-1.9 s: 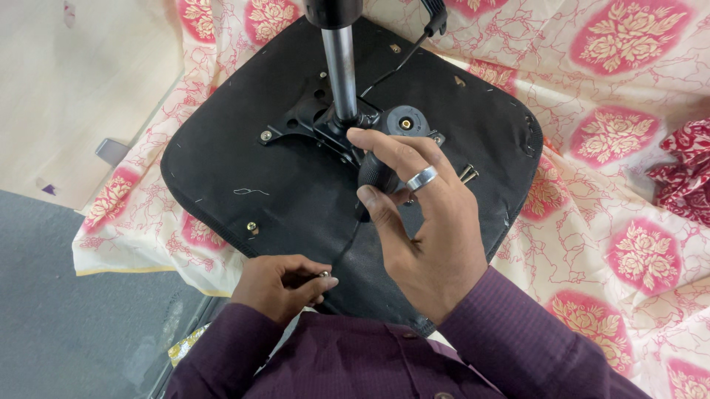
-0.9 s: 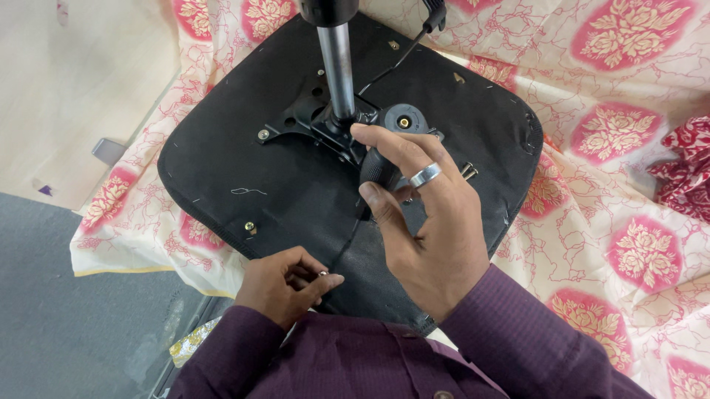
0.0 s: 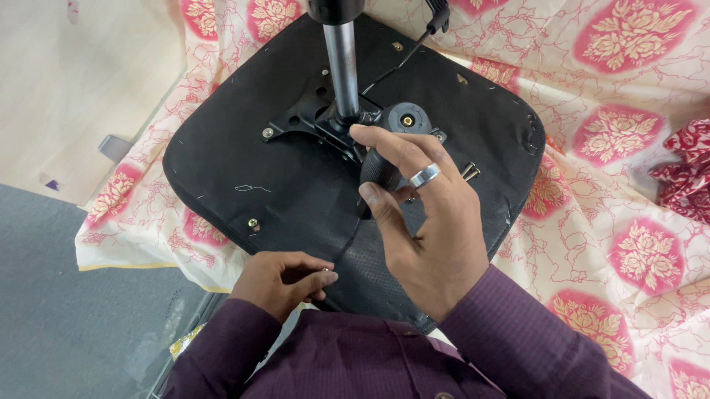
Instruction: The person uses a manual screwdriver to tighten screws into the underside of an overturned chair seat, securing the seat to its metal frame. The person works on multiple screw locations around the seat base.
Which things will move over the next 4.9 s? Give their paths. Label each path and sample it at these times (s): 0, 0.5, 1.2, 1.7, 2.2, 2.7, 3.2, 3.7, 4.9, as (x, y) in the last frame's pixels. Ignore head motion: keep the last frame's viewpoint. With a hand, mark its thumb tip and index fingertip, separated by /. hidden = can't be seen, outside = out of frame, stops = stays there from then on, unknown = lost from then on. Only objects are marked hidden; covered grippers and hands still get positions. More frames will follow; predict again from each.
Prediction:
left hand: (331, 277)/(331, 273) (333, 282)/(339, 268) (331, 280)/(333, 268) (333, 282)/(333, 261) (329, 275)/(324, 275) (332, 280)/(331, 269) (327, 277)/(327, 276) (329, 283)/(333, 263) (333, 274)/(313, 260)

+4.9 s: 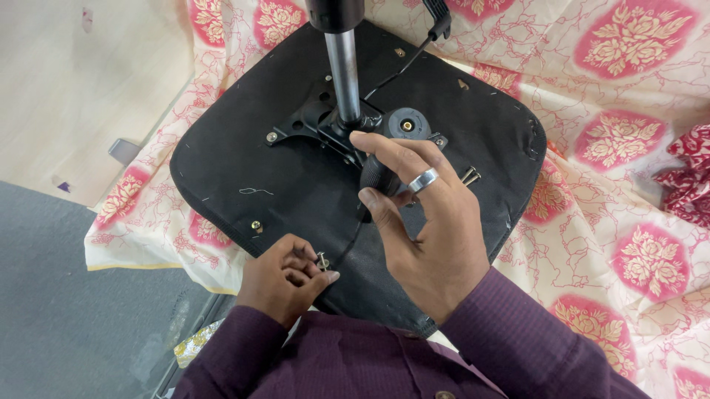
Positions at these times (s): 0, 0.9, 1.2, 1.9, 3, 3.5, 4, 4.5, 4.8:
black-handled screwdriver: (372, 191) (382, 192) (429, 177) (510, 170) (466, 170) (396, 184) (392, 176) (387, 164) (356, 161)
metal screw with washer: (323, 262) (329, 255) (346, 248) (408, 214) (416, 216) (402, 213) (402, 213) hidden hidden
black office chair seat with metal column: (354, 166) (354, 166) (354, 166) (354, 166) (354, 166) (354, 166) (353, 159) (325, 118) (287, 106)
left hand: (334, 277)/(314, 263) (324, 247)/(322, 242) (348, 238)/(349, 230) (399, 223)/(406, 211) (400, 226)/(398, 212) (320, 226)/(250, 189) (317, 226)/(258, 192) outside outside
right hand: (365, 195)/(358, 137) (380, 202)/(373, 138) (431, 176)/(450, 118) (518, 163)/(547, 115) (469, 172)/(497, 117) (399, 191)/(399, 145) (395, 187)/(391, 141) (388, 172)/(389, 123) (360, 171)/(356, 123)

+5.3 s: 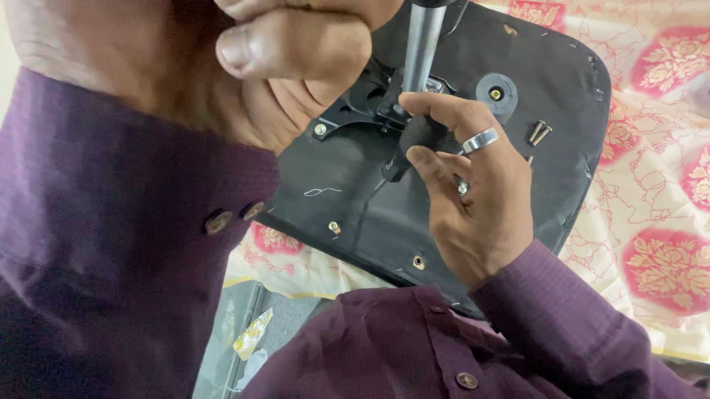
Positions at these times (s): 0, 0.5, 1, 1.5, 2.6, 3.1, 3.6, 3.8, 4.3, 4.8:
black-handled screwdriver: (407, 151) (401, 148) (407, 142) (403, 155) (434, 167) (392, 173) (446, 167) (441, 176) (378, 169) (349, 174)
metal screw with washer: (334, 227) (334, 227) (334, 227) (334, 227) (334, 227) (334, 227) (334, 227) (314, 220) (321, 219) (321, 219)
black office chair seat with metal column: (413, 144) (392, 152) (370, 151) stops
left hand: outside outside (353, 207)/(344, 178) (364, 220)/(361, 212) (340, 234)/(323, 202) (338, 237)/(315, 206) (344, 235)/(328, 207) (333, 225)/(326, 205) stops
right hand: (414, 152)/(409, 102) (401, 153)/(394, 100) (407, 156)/(408, 83) (405, 170)/(404, 99) (436, 183)/(448, 107) (401, 192)/(400, 123) (448, 186)/(469, 125) (442, 192)/(464, 125) (375, 186)/(388, 110) (360, 192)/(351, 129)

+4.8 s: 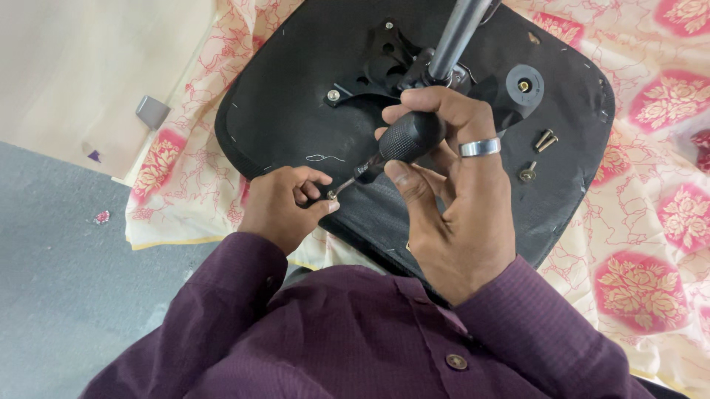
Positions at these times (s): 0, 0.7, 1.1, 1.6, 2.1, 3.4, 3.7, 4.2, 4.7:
black-handled screwdriver: (396, 149) (366, 148) (353, 132) (370, 133) (367, 134) (356, 133) (360, 124) (352, 121) (355, 120)
metal screw with washer: (332, 196) (329, 198) (334, 196) (342, 188) (345, 187) (361, 181) (364, 176) (358, 175) (356, 171)
right hand: (399, 170)/(414, 101) (357, 162)/(368, 90) (341, 132)/(332, 71) (345, 137)/(353, 87) (343, 144)/(337, 93) (330, 148)/(330, 99) (361, 126)/(347, 67) (338, 135)/(333, 76) (331, 131)/(330, 69)

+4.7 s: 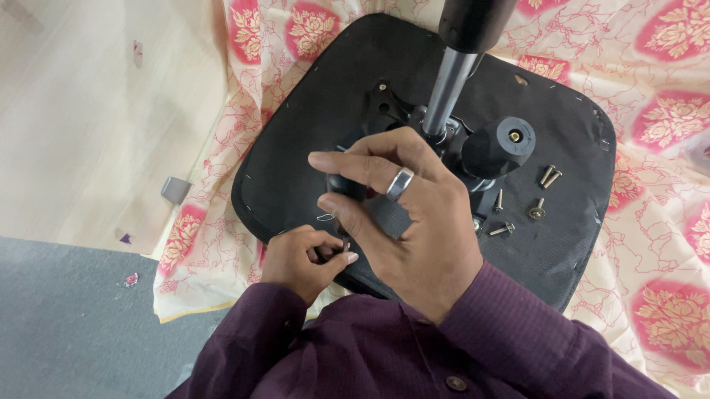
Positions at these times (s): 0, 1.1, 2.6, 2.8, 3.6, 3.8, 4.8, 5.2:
right hand: (325, 204)/(317, 155) (333, 202)/(321, 145) (324, 212)/(314, 156) (323, 209)/(315, 154) (320, 218)/(314, 167) (320, 216)/(311, 165) (349, 190)/(339, 147) (336, 199)/(335, 150)

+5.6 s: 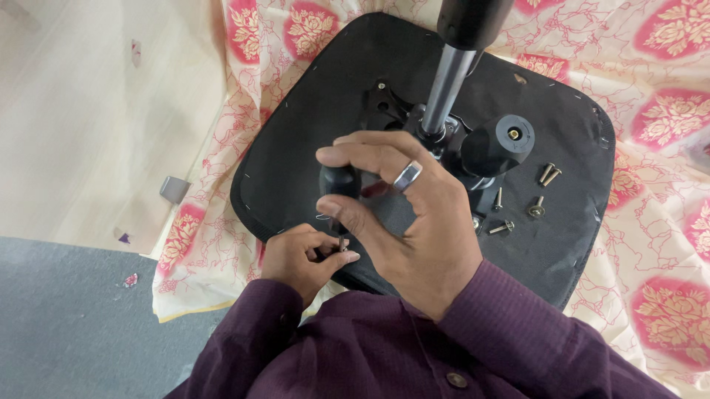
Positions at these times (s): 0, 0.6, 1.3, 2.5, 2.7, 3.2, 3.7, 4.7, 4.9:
black-handled screwdriver: (339, 191) (344, 190) (345, 193) (351, 192) (348, 193) (352, 194) (365, 184) (364, 190) (361, 192)
left hand: (356, 258)/(343, 246) (354, 259)/(343, 251) (355, 257)/(343, 248) (356, 258)/(343, 244) (355, 256)/(343, 243) (356, 256)/(342, 244) (346, 251)/(342, 245) (332, 241)/(334, 239) (332, 242)/(334, 239)
right hand: (329, 204)/(329, 157) (337, 200)/(332, 155) (337, 202)/(331, 159) (349, 195)/(339, 153) (351, 199)/(333, 155) (354, 196)/(338, 153) (359, 187)/(358, 135) (363, 188)/(360, 138) (364, 190)/(356, 143)

